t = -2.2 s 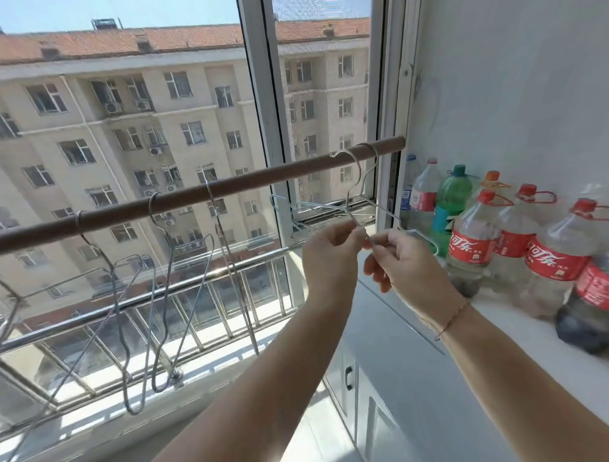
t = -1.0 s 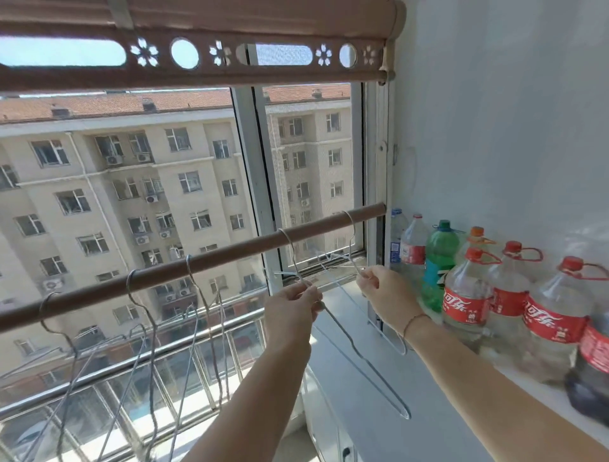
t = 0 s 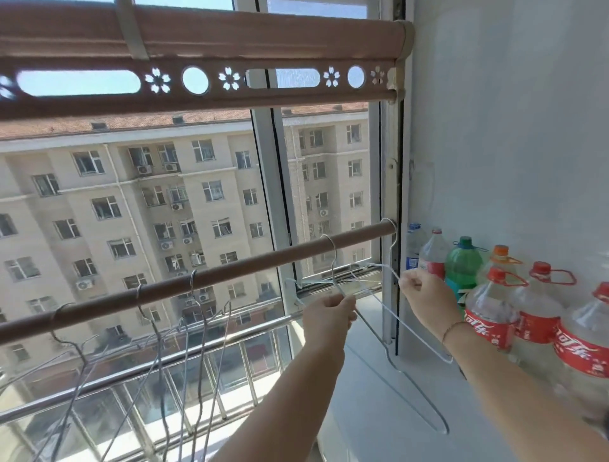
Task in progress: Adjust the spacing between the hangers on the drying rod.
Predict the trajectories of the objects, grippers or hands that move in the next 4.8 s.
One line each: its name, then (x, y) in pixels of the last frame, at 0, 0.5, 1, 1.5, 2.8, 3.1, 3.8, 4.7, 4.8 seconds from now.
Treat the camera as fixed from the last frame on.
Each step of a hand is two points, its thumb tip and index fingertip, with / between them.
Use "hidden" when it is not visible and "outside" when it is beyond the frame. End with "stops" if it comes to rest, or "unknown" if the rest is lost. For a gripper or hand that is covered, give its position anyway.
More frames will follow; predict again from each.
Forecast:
white wire hanger: (392, 299) (376, 313) (376, 313) (376, 313) hidden hidden hidden hidden hidden
gray wire hanger: (362, 333) (367, 319) (367, 319) (367, 319) (367, 319) (367, 319) hidden hidden hidden
gray wire hanger: (211, 367) (211, 367) (220, 382) (279, 343) (284, 363) (284, 363) hidden hidden hidden
gray wire hanger: (205, 371) (205, 371) (162, 407) (216, 367) (217, 380) (217, 380) (217, 380) hidden hidden
gray wire hanger: (167, 381) (167, 381) (167, 381) (167, 381) (167, 381) (120, 418) outside hidden hidden
left hand: (353, 298)/(358, 300) (192, 344)/(188, 327) (170, 384)/(174, 377) (217, 346)/(224, 340) outside outside outside outside outside
right hand: (402, 276)/(399, 277) (240, 337)/(242, 319) (218, 358)/(214, 360) (279, 320)/(272, 324) (68, 422)/(88, 405) (15, 418)/(51, 384) outside outside outside

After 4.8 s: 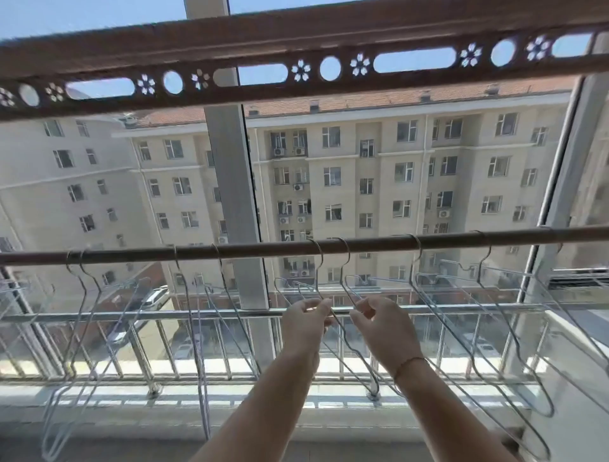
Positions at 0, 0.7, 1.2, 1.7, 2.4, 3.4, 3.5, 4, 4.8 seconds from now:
gray wire hanger: (360, 329) (366, 333) (376, 330) (364, 329) (364, 329) (364, 329) (364, 329) hidden hidden
gray wire hanger: (325, 331) (315, 337) (305, 336) (297, 325) (306, 332) stops
gray wire hanger: (231, 319) (231, 319) (231, 319) (231, 319) (248, 334) (241, 339) (247, 332) stops
gray wire hanger: (195, 338) (195, 338) (195, 338) (202, 348) (185, 355) (169, 343) stops
gray wire hanger: (90, 343) (90, 343) (90, 343) (90, 343) (90, 343) (97, 356) (100, 360) (107, 356) (118, 349)
gray wire hanger: (74, 343) (74, 343) (74, 343) (74, 343) (74, 343) (83, 357) (89, 361) (113, 353) (71, 351)
left hand: (328, 302)/(325, 301) (306, 303)/(308, 299) (297, 305)/(297, 302) (197, 302)/(185, 294) (173, 315)/(180, 315) (100, 317)/(108, 312) (74, 315)/(79, 310) (83, 323)/(93, 321) (35, 317)/(42, 314)
right hand: (351, 307)/(353, 308) (353, 294)/(350, 303) (366, 295)/(365, 303) (261, 304)/(267, 294) (214, 309)/(215, 319) (172, 299)/(188, 286) (123, 303)/(138, 294) (79, 318)/(88, 319) (95, 315)/(101, 315)

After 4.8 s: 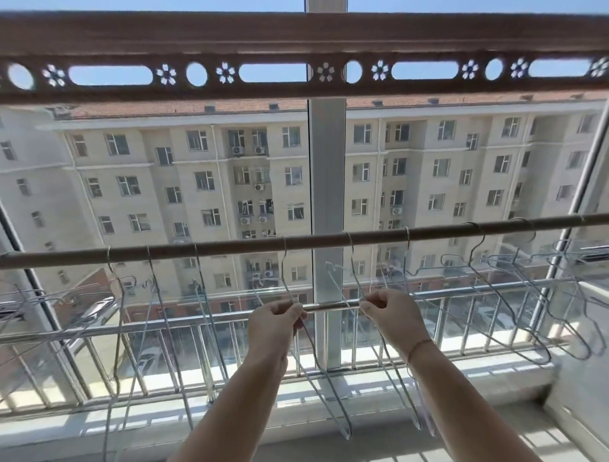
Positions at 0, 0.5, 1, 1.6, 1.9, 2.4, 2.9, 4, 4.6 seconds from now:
gray wire hanger: (306, 343) (310, 340) (316, 329) (316, 329) (316, 329) (316, 329) (316, 329) (316, 329) hidden
gray wire hanger: (211, 329) (211, 329) (235, 355) (241, 336) (252, 331) (258, 342) (252, 335) stops
gray wire hanger: (167, 338) (167, 338) (190, 361) (174, 366) (178, 361) (184, 348) (127, 367) (120, 340) (120, 340)
gray wire hanger: (124, 348) (124, 348) (124, 348) (124, 348) (124, 348) (137, 356) (89, 373) (53, 366) (45, 372)
pale pink wire hanger: hidden hidden (2, 355) (2, 355) (2, 355) (2, 355) (8, 363) (17, 378) (36, 352)
left hand: (298, 307)/(302, 304) (286, 299)/(287, 296) (178, 308)/(165, 302) (163, 309)/(183, 312) (171, 308)/(188, 309) (163, 305)/(177, 314) (11, 323)/(11, 309) (4, 329)/(13, 334) outside
right hand: (362, 300)/(360, 299) (362, 288)/(366, 275) (219, 311)/(230, 306) (223, 310)/(225, 317) (236, 304)/(235, 315) (234, 301)/(244, 300) (92, 316)/(112, 296) (67, 320)/(64, 337) (48, 315)/(74, 304)

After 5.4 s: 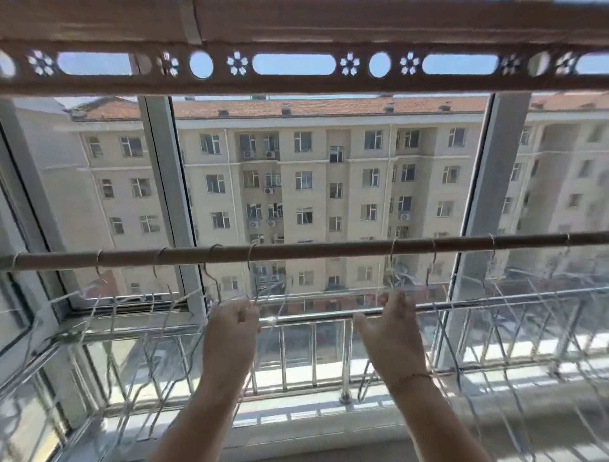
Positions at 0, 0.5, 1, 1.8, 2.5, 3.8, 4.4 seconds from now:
gray wire hanger: (385, 319) (378, 319) (348, 327) (350, 317) stops
gray wire hanger: (255, 333) (274, 334) (293, 338) (286, 342) (286, 342) (298, 314) (332, 311)
gray wire hanger: (209, 338) (209, 338) (209, 338) (209, 338) (223, 347) (252, 328) (252, 328)
pale wire hanger: (162, 348) (162, 348) (162, 348) (162, 348) (162, 348) (159, 340) (173, 339)
pale wire hanger: (103, 348) (103, 348) (103, 348) (113, 353) (118, 353) (72, 326) (72, 326)
left hand: (257, 306)/(268, 307) (277, 301)/(290, 299) (293, 293)/(305, 295) (106, 308)/(106, 297) (113, 298)/(121, 294) (168, 272)/(166, 261) (176, 268)/(175, 257)
right hand: (355, 311)/(379, 293) (373, 311)/(381, 296) (340, 300)/(341, 296) (251, 309)/(257, 276) (216, 319)/(216, 314) (283, 256)/(286, 265) (312, 254)/(316, 264)

